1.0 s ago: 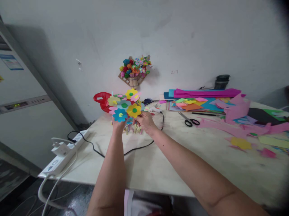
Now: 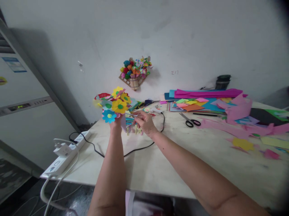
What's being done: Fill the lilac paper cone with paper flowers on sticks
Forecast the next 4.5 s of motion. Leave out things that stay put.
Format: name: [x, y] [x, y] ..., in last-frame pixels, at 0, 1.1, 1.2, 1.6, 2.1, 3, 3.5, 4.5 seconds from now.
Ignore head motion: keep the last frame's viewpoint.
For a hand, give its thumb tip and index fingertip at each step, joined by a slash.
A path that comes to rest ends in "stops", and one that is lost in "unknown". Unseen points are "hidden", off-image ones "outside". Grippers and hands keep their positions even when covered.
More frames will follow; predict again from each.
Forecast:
lilac paper cone with paper flowers: [116, 112] [117, 112] [117, 112] [117, 112] [120, 113] [125, 113] [123, 114] [108, 114]
yellow paper flower on a stick: [120, 106] [128, 114] [130, 113] [130, 112] hidden hidden hidden hidden
right hand: [135, 119]/[133, 116] [126, 117]/[128, 114] [125, 117]/[127, 115] [126, 115]/[127, 119] [133, 115]/[131, 114] [138, 122]/[135, 115] [136, 127]/[134, 118] [145, 122]/[143, 121]

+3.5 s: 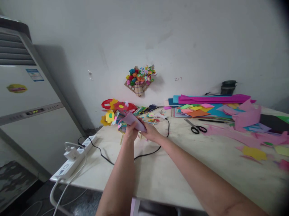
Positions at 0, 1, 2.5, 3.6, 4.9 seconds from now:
lilac paper cone with paper flowers: [129, 119] [114, 119] [108, 122] [132, 120] [133, 123]
lilac paper flower on a blue stick: hidden hidden hidden [176, 90] [181, 84]
left hand: [137, 122]/[136, 118] [121, 120]/[117, 120] [115, 122]/[111, 123] [136, 127]/[130, 120] [137, 128]/[130, 122]
right hand: [141, 132]/[139, 123] [150, 128]/[148, 126] [139, 121]/[137, 121] [165, 100]/[165, 102] [161, 96]/[163, 98]

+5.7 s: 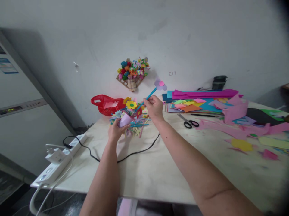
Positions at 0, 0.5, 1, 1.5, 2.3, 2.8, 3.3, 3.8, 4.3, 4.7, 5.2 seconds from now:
lilac paper flower on a blue stick: [160, 85] [157, 92] [156, 95] [154, 96] [155, 97] [154, 99] [152, 100] [152, 99] [151, 99] [149, 101] [148, 101]
right hand: [143, 99]/[146, 102] [142, 103]/[145, 107] [141, 105]/[143, 108] [139, 105]/[140, 111] [139, 106]/[143, 114] [139, 107]/[138, 110] [138, 106]/[138, 110] [137, 107]/[137, 110] [137, 109]/[135, 109] stops

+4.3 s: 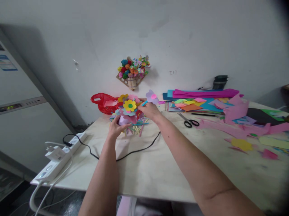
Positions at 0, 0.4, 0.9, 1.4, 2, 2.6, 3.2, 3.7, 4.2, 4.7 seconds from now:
lilac paper flower on a blue stick: [152, 97] [150, 100] [149, 100] [150, 97] [150, 97] [147, 101] [143, 104] [140, 105] [136, 107] [135, 105]
right hand: [138, 107]/[136, 108] [136, 108]/[134, 108] [138, 108]/[135, 107] [137, 109]/[136, 110] [137, 110]/[136, 109] [136, 110]/[135, 108] [134, 111]/[134, 107] [132, 111]/[132, 103] [131, 112]/[134, 99] [135, 104]/[129, 102]

